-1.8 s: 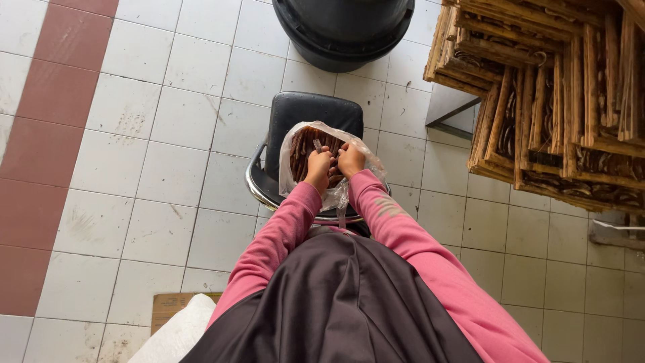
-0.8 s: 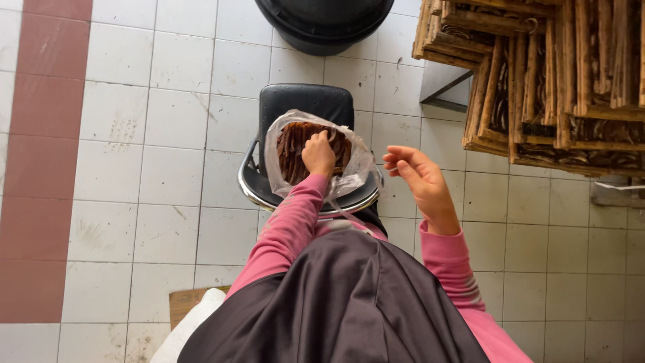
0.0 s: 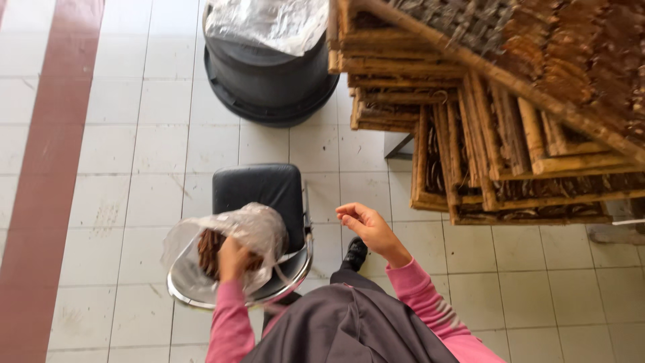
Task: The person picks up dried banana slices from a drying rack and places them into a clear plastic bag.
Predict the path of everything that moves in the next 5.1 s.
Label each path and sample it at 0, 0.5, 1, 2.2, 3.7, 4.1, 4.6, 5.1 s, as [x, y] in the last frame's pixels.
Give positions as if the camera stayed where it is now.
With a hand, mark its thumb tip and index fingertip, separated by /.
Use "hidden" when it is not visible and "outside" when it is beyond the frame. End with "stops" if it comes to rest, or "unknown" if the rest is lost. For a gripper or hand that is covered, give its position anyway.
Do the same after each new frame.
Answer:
bunch of dried banana slices: hidden hidden hidden outside [411, 141] [295, 200] [213, 204] [254, 207]
left hand: [244, 245]/[240, 242] [311, 175]/[300, 162] [472, 95]/[473, 81] outside [398, 122]/[391, 115] [283, 184]/[274, 176] [218, 200]/[212, 192] [259, 216]/[260, 211]
right hand: [343, 218]/[337, 212] [432, 179]/[425, 175] [498, 114]/[493, 108] [512, 18]/outside [418, 120]/[413, 108] [298, 192]/[287, 175] [257, 194]/[252, 186] [277, 178]/[279, 170]

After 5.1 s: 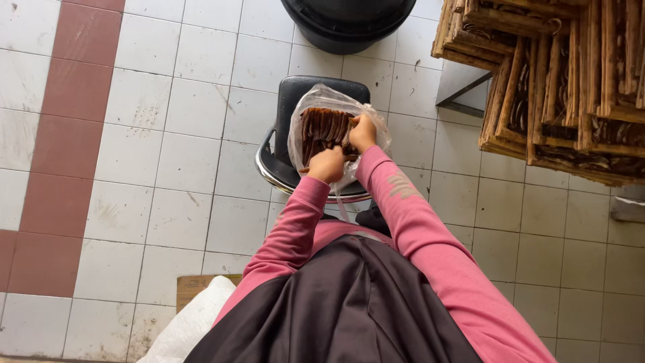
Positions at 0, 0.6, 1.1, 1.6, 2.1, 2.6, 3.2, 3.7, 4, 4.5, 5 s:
bunch of dried banana slices: [335, 151] [338, 131] [326, 130] [312, 125] [312, 126] [309, 129] [310, 127] [315, 125] [319, 132] hidden hidden
left hand: [340, 161]/[339, 156] [343, 138]/[339, 127] [337, 142]/[327, 123] [320, 128]/[316, 114] [320, 127]/[316, 119] [308, 134]/[312, 119] [310, 131]/[314, 117] [314, 128]/[317, 115] [318, 132]/[320, 121] [317, 138]/[321, 127] [314, 148]/[317, 138]
right hand: [352, 126]/[355, 118] [352, 137]/[352, 127] [332, 126]/[328, 129] [308, 142]/[306, 139] [310, 129]/[311, 130] [316, 147]/[314, 137] [305, 153]/[314, 144] [316, 145]/[316, 138] [316, 160]/[322, 153] [315, 163]/[325, 160] [317, 170]/[318, 169]

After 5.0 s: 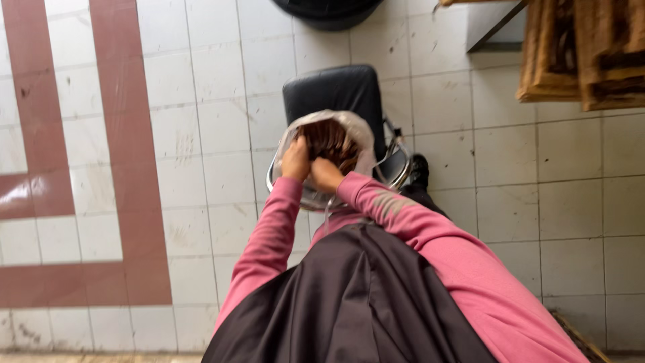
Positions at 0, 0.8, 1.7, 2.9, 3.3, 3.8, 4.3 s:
bunch of dried banana slices: hidden hidden outside outside outside outside [560, 86]
left hand: [303, 155]/[302, 144] [368, 133]/[354, 125] outside outside outside outside [581, 81]/[562, 69]
right hand: [308, 176]/[310, 175] [529, 122]/[524, 120] outside outside outside outside [590, 54]/[590, 38]

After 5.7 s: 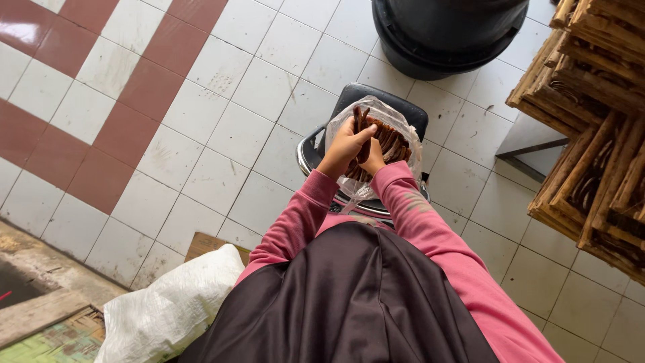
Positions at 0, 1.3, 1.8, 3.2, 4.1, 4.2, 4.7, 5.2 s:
bunch of dried banana slices: [361, 129] [340, 136] stops
left hand: [372, 128]/[371, 120] [346, 139]/[343, 126] [346, 135]/[338, 117] [345, 136]/[342, 125] [348, 138]/[346, 124] [349, 138]/[346, 124] [353, 143]/[343, 131] [348, 147]/[338, 128]

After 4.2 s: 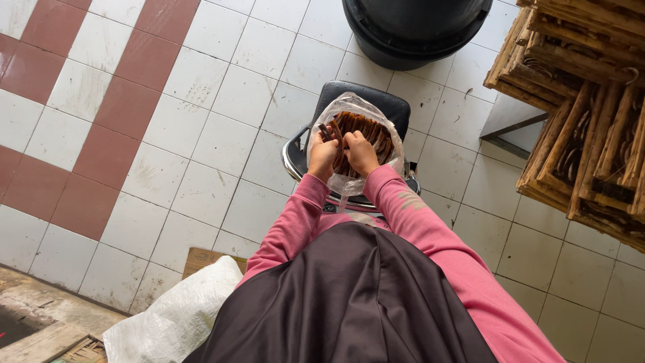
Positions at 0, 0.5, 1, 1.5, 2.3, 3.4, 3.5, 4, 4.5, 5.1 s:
left hand: [336, 140]/[331, 127] [341, 145]/[329, 134] [336, 149]/[324, 132] [339, 149]/[330, 133] [334, 148]/[329, 134] [447, 128]/[446, 112] [481, 144]/[480, 129] outside outside outside
right hand: [344, 151]/[347, 144] [339, 139]/[340, 132] [349, 149]/[347, 146] [347, 147]/[351, 143] [352, 149]/[354, 145] [403, 167]/[399, 164] [444, 177]/[442, 178] [639, 137]/[639, 128] outside outside

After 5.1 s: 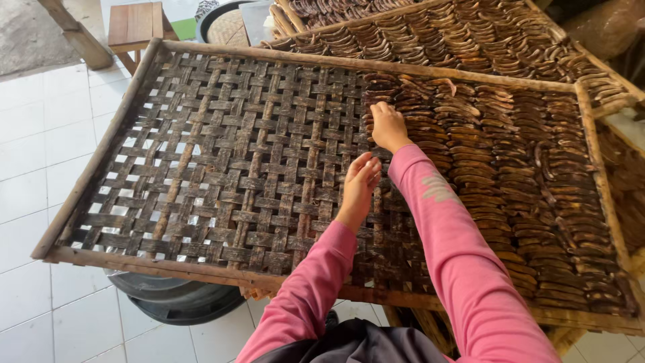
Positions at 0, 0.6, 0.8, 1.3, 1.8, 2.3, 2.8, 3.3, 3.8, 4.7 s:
bunch of dried banana slices: [378, 119] [379, 130] [381, 141] [376, 165] [399, 329] outside outside outside outside outside
left hand: [368, 164]/[367, 154] [365, 165]/[365, 157] [362, 164]/[363, 156] [358, 158]/[347, 150] [379, 288]/[389, 278] outside outside outside outside outside
right hand: [376, 121]/[371, 107] [382, 137]/[381, 126] [384, 143]/[380, 139] [374, 170]/[377, 159] [403, 307]/[394, 285] outside outside outside outside outside

